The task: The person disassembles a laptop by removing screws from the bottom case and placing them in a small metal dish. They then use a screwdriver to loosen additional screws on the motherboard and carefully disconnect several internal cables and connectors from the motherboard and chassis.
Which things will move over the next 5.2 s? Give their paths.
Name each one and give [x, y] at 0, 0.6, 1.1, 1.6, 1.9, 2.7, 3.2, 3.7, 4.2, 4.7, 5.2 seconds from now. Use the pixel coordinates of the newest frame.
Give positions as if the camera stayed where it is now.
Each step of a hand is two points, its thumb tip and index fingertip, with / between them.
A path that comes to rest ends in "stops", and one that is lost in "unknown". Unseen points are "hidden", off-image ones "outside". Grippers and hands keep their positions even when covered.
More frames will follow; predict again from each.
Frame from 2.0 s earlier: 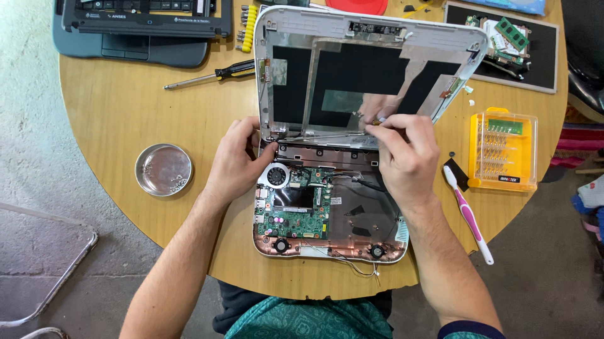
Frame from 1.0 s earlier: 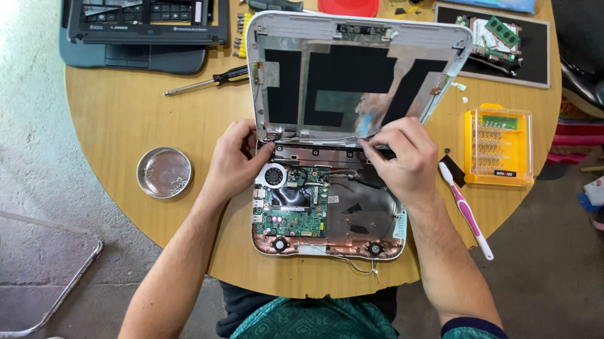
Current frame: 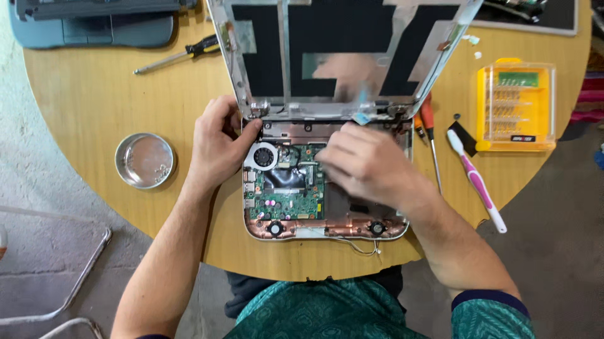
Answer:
right hand: [322, 159]/[323, 162] [351, 143]/[342, 143] [352, 155]/[346, 152] [355, 145]/[348, 148] [354, 143]/[347, 146] [352, 176]/[342, 171] [338, 155]/[333, 154] [374, 164]/[358, 159] [403, 223]/[393, 211] [340, 198]/[340, 196] [350, 208]/[344, 193]

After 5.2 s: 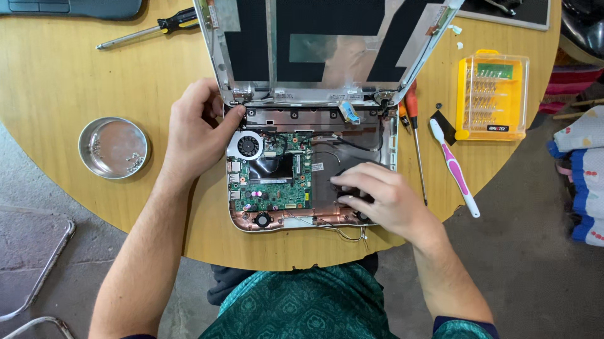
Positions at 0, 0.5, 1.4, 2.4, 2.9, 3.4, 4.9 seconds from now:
right hand: [338, 198]/[333, 183] [330, 189]/[325, 187] [342, 190]/[339, 187] [318, 179]/[320, 179] [319, 174]/[323, 169] [318, 178]/[312, 178] [353, 198]/[353, 199]

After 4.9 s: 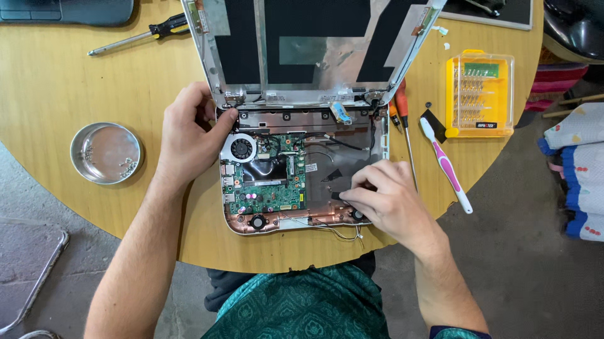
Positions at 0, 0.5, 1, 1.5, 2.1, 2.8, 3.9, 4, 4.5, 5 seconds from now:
open white laptop: [306, 113] [305, 113] [305, 113] [303, 112] [304, 113] [308, 116] [287, 116] [285, 113] [301, 108] [297, 103]
pink and white toothbrush: [446, 165] [446, 165] [446, 165] [446, 165] [446, 165] [446, 165] [451, 155] [451, 155] [433, 148] [428, 151]
left hand: [232, 111]/[221, 97] [231, 111]/[221, 97] [233, 111]/[221, 99] [232, 112]/[219, 100] [233, 110]/[221, 99] [234, 113]/[218, 113] [219, 111]/[207, 102] [217, 108]/[205, 98] [226, 108]/[208, 87] [215, 106]/[201, 79]
right hand: [347, 198]/[347, 199] [324, 167]/[327, 170] [323, 169]/[344, 176] [325, 169]/[349, 172] [338, 171]/[338, 175] [424, 155]/[433, 156] [445, 161]/[453, 159] [444, 159]/[450, 157] [431, 152]/[438, 155] [426, 154]/[434, 153]

